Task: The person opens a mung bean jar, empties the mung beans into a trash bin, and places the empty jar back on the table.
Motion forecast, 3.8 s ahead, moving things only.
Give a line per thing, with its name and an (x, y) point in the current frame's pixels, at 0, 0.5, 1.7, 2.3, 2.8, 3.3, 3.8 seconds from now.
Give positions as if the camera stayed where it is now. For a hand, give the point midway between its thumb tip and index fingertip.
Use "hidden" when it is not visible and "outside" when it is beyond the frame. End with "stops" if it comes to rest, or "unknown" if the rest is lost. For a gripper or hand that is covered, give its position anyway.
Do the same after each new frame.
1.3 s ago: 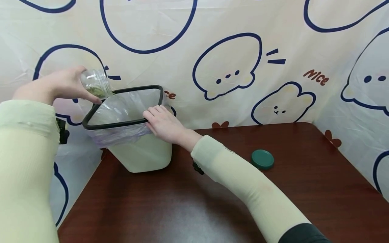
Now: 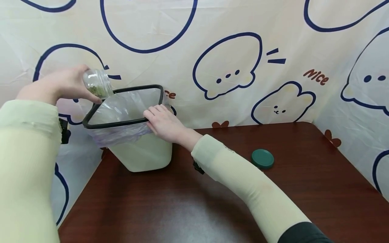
clear mung bean jar: (97, 83) (98, 86) (107, 83) (109, 87) (107, 82) (107, 85) (107, 82)
left hand: (92, 89) (93, 89) (101, 87) (103, 89) (102, 85) stops

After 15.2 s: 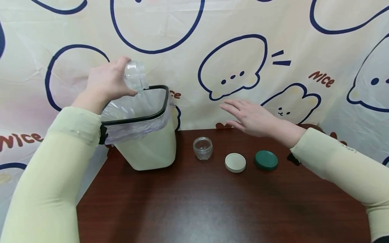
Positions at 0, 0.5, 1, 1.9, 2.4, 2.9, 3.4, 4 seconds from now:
clear mung bean jar: (133, 76) (158, 80) (180, 88) (197, 120) (200, 132) (200, 142) (197, 152) (199, 162)
left hand: (129, 77) (155, 81) (177, 90) (196, 121) (199, 131) (199, 142) (196, 154) (197, 162)
right hand: (219, 115) (232, 109) (237, 110) (242, 126) (248, 133) (238, 146) (229, 154) (221, 162)

